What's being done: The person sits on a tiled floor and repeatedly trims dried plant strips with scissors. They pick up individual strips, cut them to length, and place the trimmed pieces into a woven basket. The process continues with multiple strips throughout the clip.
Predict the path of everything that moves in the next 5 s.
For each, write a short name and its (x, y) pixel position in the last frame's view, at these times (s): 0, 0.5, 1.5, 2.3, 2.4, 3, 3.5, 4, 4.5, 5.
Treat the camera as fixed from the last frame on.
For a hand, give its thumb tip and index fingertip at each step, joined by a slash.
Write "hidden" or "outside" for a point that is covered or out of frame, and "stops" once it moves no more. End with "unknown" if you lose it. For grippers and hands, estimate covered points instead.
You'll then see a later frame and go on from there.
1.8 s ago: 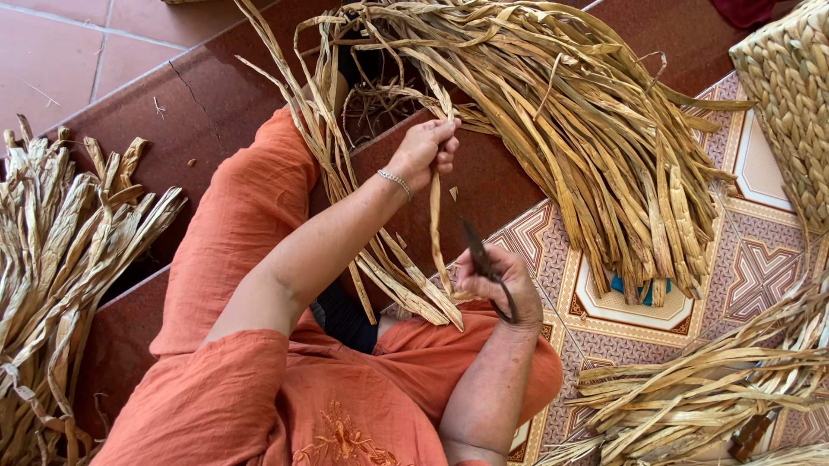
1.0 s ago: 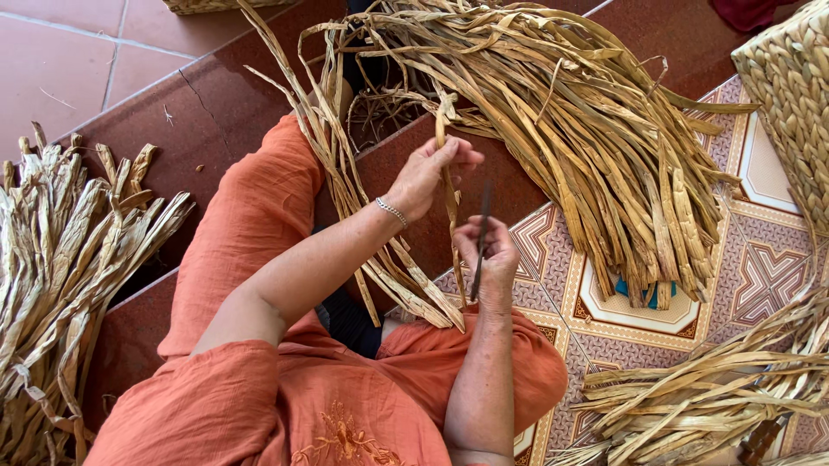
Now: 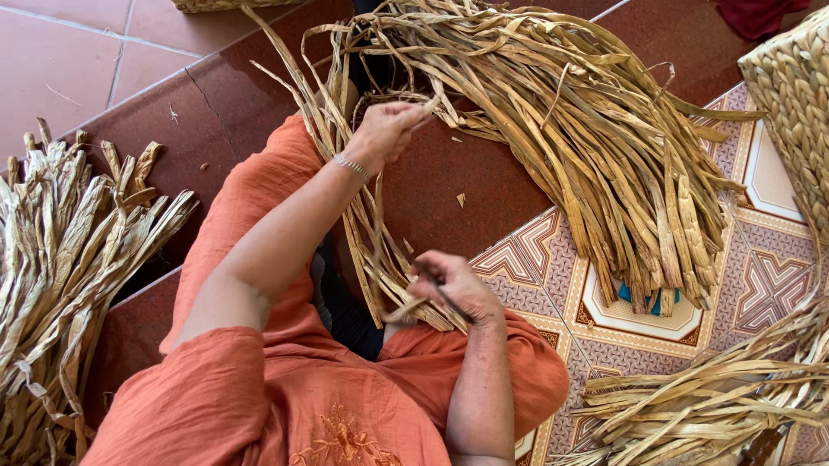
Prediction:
black metal scissors: (443, 293) (460, 225) (466, 219) (505, 227) (505, 227) (563, 257) (528, 240) (511, 246) (507, 243) (465, 245)
single dried plant strip: (378, 214) (357, 186) (349, 200) (343, 221) (343, 221) (424, 256) (438, 249) (459, 236) (460, 227) (430, 219)
left hand: (418, 109)/(423, 123) (360, 184)/(371, 184) (334, 197)/(347, 204) (277, 110)/(240, 79) (309, 148)/(298, 126) (434, 262)/(431, 258) (438, 256)/(438, 238) (465, 238)/(460, 233) (467, 234)/(462, 229) (452, 195)/(454, 195)
right hand: (412, 288)/(412, 274) (457, 216)/(443, 207) (477, 201)/(448, 213) (499, 242)/(516, 213) (497, 241)/(518, 214) (563, 248)/(555, 243) (499, 239)/(519, 223) (481, 245)/(500, 228) (478, 236)/(495, 222) (443, 237)/(466, 216)

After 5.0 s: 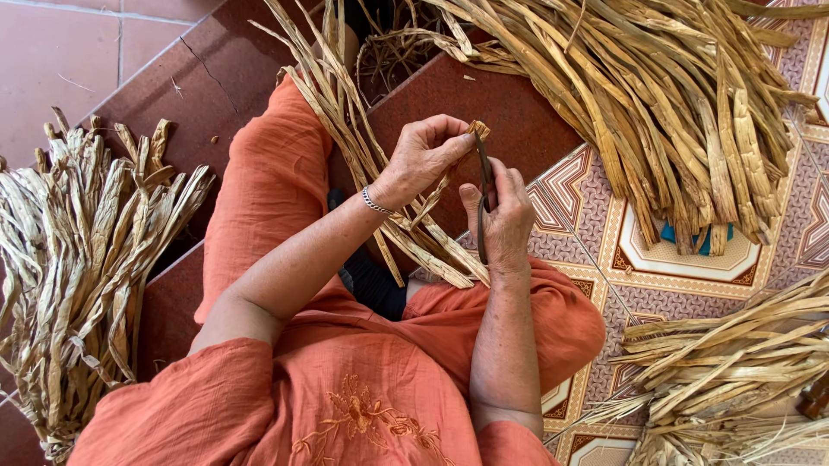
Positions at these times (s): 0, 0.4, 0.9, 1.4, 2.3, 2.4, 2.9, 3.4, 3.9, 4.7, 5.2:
black metal scissors: (486, 192) (480, 192) (495, 191) (531, 193) (520, 193) stops
single dried plant strip: (448, 168) (449, 171) (445, 184) (470, 228) (377, 197) (372, 193) (386, 202) hidden hidden hidden hidden
small bundle of dried plant strips: (356, 149) (356, 149) (356, 149) (356, 149) (356, 149) (356, 149) (382, 188) (378, 183) (396, 153) (386, 126) (433, 125)
left hand: (469, 139)/(472, 139) (470, 140)/(467, 145) (476, 154)/(474, 157) (502, 226)/(505, 223) (406, 273)/(448, 236) (396, 264)/(427, 239) (406, 269)/(408, 267) (416, 252)/(440, 237) (465, 211)/(472, 189) (494, 161)/(494, 144) (505, 228)/(511, 195)
right hand: (462, 185)/(486, 161) (466, 183)/(480, 173) (484, 177)/(487, 178) (528, 211)/(544, 180) (521, 203)/(532, 186) (517, 206)/(529, 190) (483, 221)/(485, 217) (503, 205)/(503, 199) (627, 198)/(596, 152) (578, 201)/(592, 149) (606, 176)/(583, 171)

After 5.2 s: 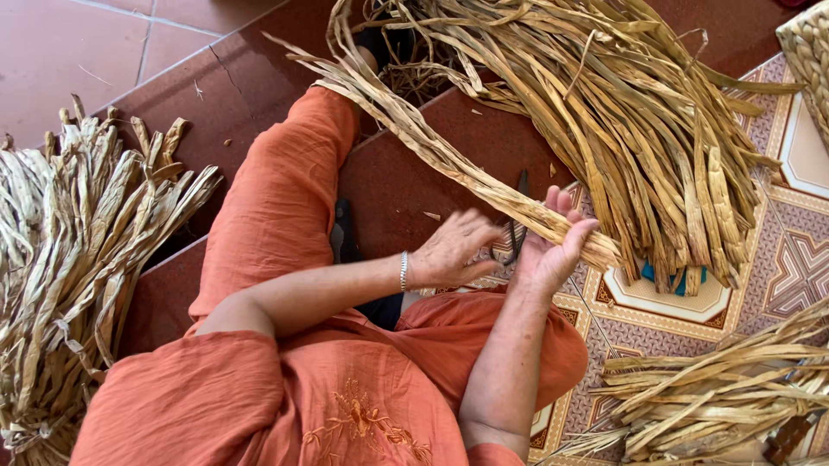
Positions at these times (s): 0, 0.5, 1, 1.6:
small bundle of dried plant strips: (447, 158) (420, 158) (386, 190) (364, 217)
left hand: (499, 260)/(507, 229) (425, 106)/(431, 127) (345, 40)/(352, 60) (246, 17)/(261, 36)
right hand: (595, 220)/(574, 214) (488, 254)/(470, 268) (462, 320)/(452, 339) (505, 380)/(490, 392)

